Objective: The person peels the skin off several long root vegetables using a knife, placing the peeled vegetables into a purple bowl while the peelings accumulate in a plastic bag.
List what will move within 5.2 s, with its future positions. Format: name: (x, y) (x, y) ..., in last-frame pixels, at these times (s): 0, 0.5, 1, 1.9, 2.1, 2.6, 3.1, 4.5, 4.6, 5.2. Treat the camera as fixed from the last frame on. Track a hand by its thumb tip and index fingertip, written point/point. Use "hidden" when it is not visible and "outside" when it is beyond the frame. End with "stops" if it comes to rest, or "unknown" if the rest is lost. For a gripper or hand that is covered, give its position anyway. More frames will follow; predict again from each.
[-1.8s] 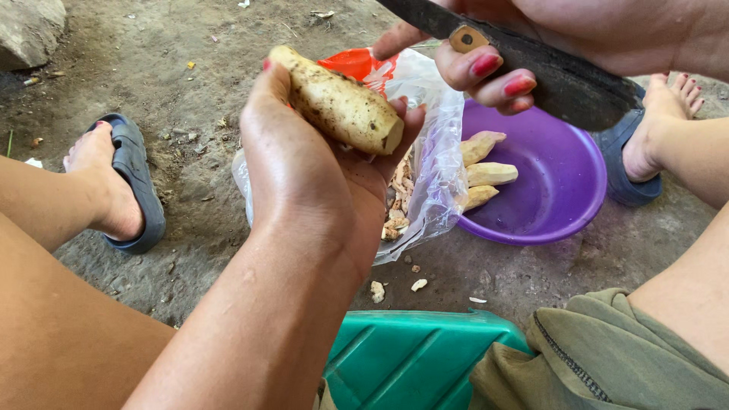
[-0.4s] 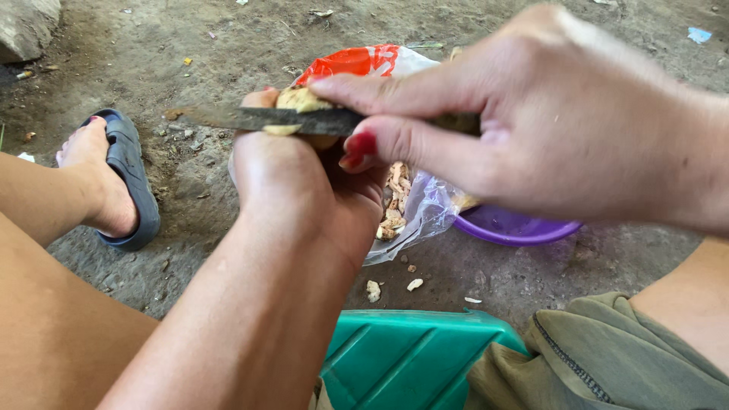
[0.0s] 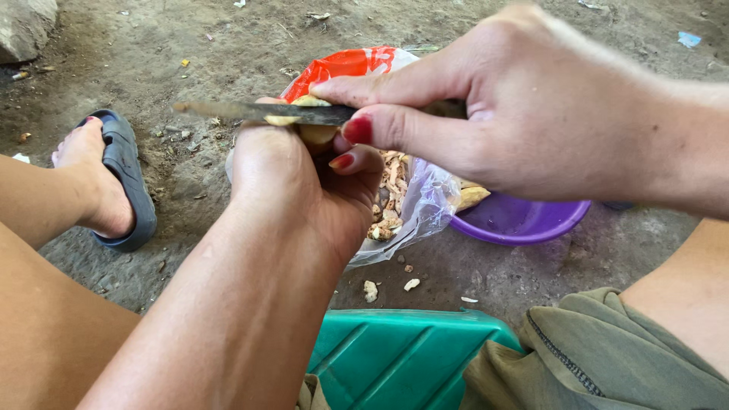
pale yellow sweet potato: (312, 121) (319, 126) (343, 136) (361, 127) (357, 134) (377, 131) (358, 119) (374, 136) (377, 131) (317, 117)
black-handled knife: (330, 115) (355, 83) (360, 125) (378, 134) (419, 108) (405, 122) (429, 88) (387, 113) (399, 92) (418, 64)
left hand: (288, 99)/(321, 93) (297, 113)/(320, 104) (313, 108)/(344, 115) (350, 123)/(374, 117) (339, 132)/(367, 123) (352, 128)/(387, 127) (340, 127)/(384, 119) (355, 132)/(399, 130) (360, 129)/(399, 131) (241, 81)/(336, 105)
right hand: (377, 135)/(358, 132) (399, 100)/(383, 94) (394, 94)/(446, 140) (439, 135)/(452, 119) (462, 103)/(476, 93) (442, 131)/(454, 118) (465, 107)/(481, 105) (422, 111)/(431, 100) (429, 89)/(440, 82) (450, 86)/(467, 89)

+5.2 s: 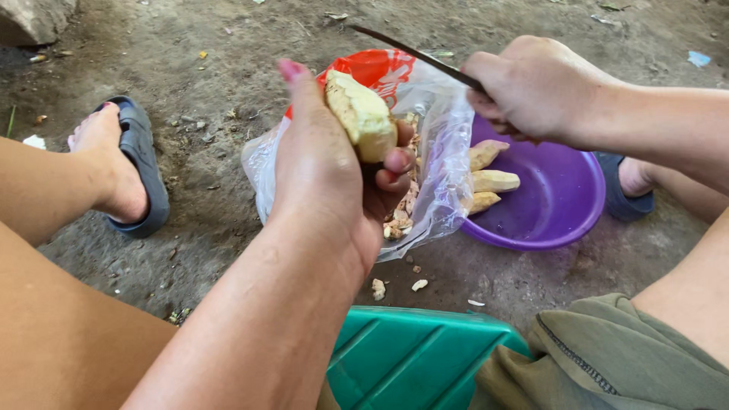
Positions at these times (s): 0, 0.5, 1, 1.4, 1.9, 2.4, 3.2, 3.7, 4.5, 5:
pale yellow sweet potato: (360, 114) (372, 117) (386, 128) (384, 121) (381, 117) (384, 122) (398, 111) (383, 114) (368, 108) (385, 125)
black-handled knife: (450, 71) (377, 124) (382, 120) (406, 96) (420, 92) (411, 101) (433, 69) (392, 121) (428, 88) (424, 98)
left hand: (293, 74)/(379, 103) (382, 133)/(393, 118) (369, 106)/(399, 108) (346, 113)/(395, 113) (328, 108)/(397, 112) (345, 104)/(397, 111) (359, 98)/(416, 102) (368, 114)/(401, 118) (343, 85)/(379, 109) (369, 116)/(406, 119)
right hand: (479, 94)/(496, 98) (438, 123)/(458, 119) (442, 127)/(460, 114) (447, 108)/(460, 99) (456, 110)/(468, 105) (446, 113)/(459, 107) (462, 72)/(482, 78) (430, 119)/(448, 111) (465, 107)/(477, 101) (460, 88)/(491, 100)

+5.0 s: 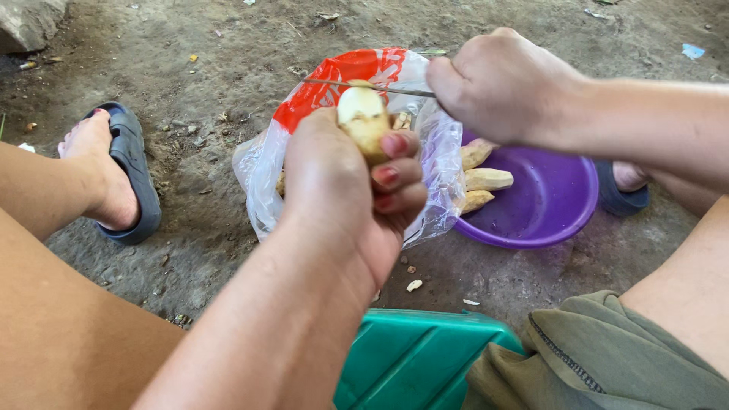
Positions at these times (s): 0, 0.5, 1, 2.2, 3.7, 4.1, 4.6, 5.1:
pale yellow sweet potato: (366, 122) (372, 130) (369, 135) (385, 133) (373, 128) (366, 123) (367, 106) (355, 119)
black-handled knife: (410, 92) (376, 135) (414, 99) (415, 95) (418, 77) (433, 82) (392, 75) (418, 78)
left hand: (350, 112)/(387, 115) (359, 130)/(389, 117) (314, 119)/(389, 118) (386, 142)/(415, 141) (356, 133)/(412, 149) (347, 129)/(391, 145) (327, 109)/(383, 126) (327, 121)/(381, 124)
right hand: (447, 81)/(478, 92) (420, 133)/(437, 124) (457, 111)/(468, 108) (452, 86)/(486, 95) (451, 83)/(468, 77) (460, 55)/(495, 85) (434, 63)/(462, 74) (460, 96)/(476, 98)

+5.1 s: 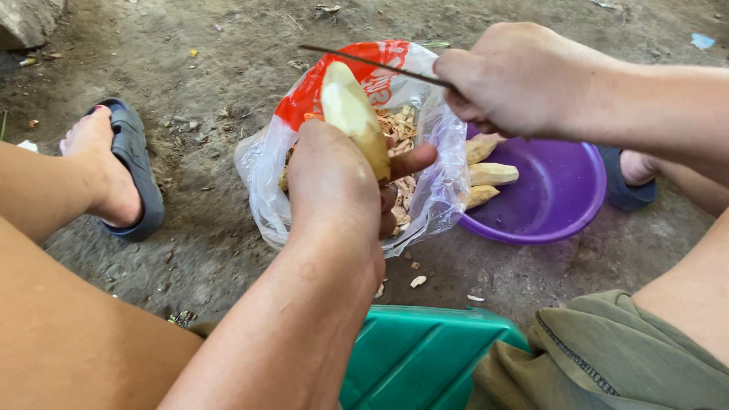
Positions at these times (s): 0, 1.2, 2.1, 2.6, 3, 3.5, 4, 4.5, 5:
pale yellow sweet potato: (354, 120) (367, 120) (350, 97) (362, 108) (366, 129) (369, 156) (390, 137) (366, 115) (360, 133)
black-handled knife: (419, 76) (442, 71) (379, 96) (393, 90) (422, 123) (382, 128) (433, 97) (434, 78) (357, 112)
left hand: (326, 122)/(381, 125) (322, 121)/(381, 144) (340, 108)/(403, 152) (337, 94)/(403, 144) (322, 103)/(388, 134) (324, 122)/(378, 146) (354, 104)/(393, 141) (302, 62)/(350, 93) (347, 121)/(377, 118)
right hand: (462, 95)/(479, 96) (464, 62)/(487, 75) (401, 99)/(415, 89) (408, 89)/(432, 92) (427, 105)/(456, 123) (391, 105)/(430, 143) (403, 93)/(431, 133) (394, 78)/(406, 133) (384, 75)/(437, 135)

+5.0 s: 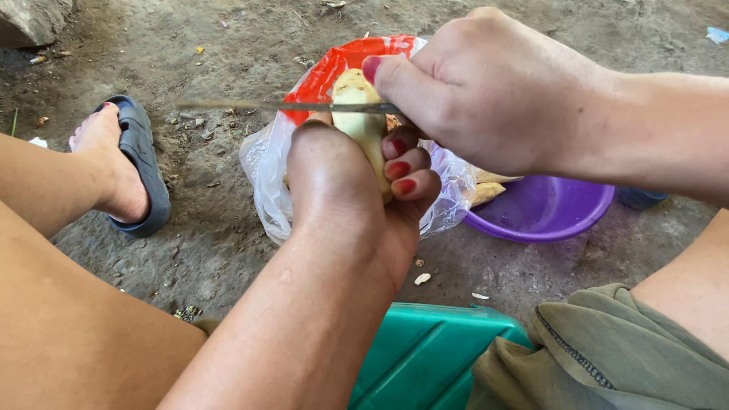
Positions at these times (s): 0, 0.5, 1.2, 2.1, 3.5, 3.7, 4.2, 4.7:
pale yellow sweet potato: (361, 129) (354, 125) (378, 149) (385, 115) (383, 106) (388, 104) (375, 99) (415, 131)
black-handled knife: (359, 108) (417, 64) (397, 106) (472, 53) (414, 107) (423, 95) (424, 88) (395, 105)
left hand: (349, 117)/(379, 114) (326, 92)/(375, 103) (358, 133)/(399, 130) (359, 88)/(404, 109) (399, 115)/(437, 130) (404, 110)/(450, 137) (404, 106)/(435, 130) (429, 117)/(449, 132)
right hand: (386, 69)/(440, 131) (443, 68)/(462, 71) (437, 107)/(452, 101) (482, 58)/(511, 74) (454, 112)/(464, 105) (452, 89)/(482, 101) (450, 102)/(467, 109) (416, 97)/(460, 140)

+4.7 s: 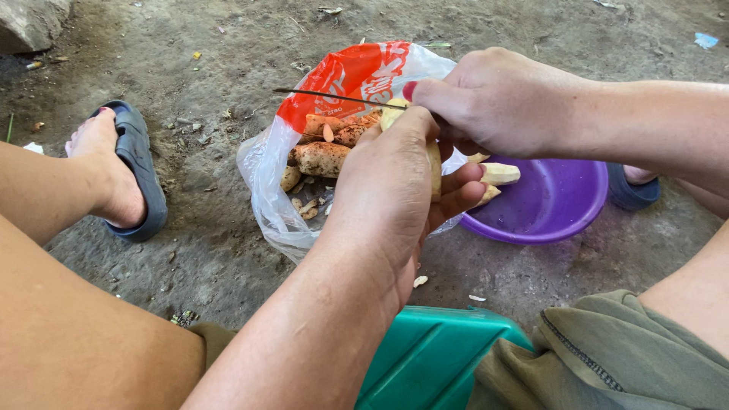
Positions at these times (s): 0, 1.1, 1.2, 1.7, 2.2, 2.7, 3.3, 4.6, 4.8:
pale yellow sweet potato: (412, 131) (431, 107) (432, 114) (432, 122) (406, 78) (379, 122) (390, 101) (346, 109) (334, 86)
black-handled knife: (393, 106) (456, 61) (432, 74) (424, 97) (486, 76) (386, 130) (457, 104) (411, 118) (426, 87)
left hand: (427, 117)/(446, 132) (453, 81)/(451, 86) (462, 91)/(447, 92) (474, 107)/(469, 102) (455, 103)/(436, 109) (441, 143)/(448, 150) (438, 129)/(446, 140) (386, 131)/(383, 132) (359, 101)/(364, 94)
right hand: (413, 98)/(457, 141) (485, 81)/(490, 73) (473, 95)/(478, 88) (459, 73)/(499, 121) (508, 82)/(519, 75) (413, 107)/(463, 148) (471, 97)/(495, 106) (427, 96)/(460, 127) (439, 86)/(475, 113)

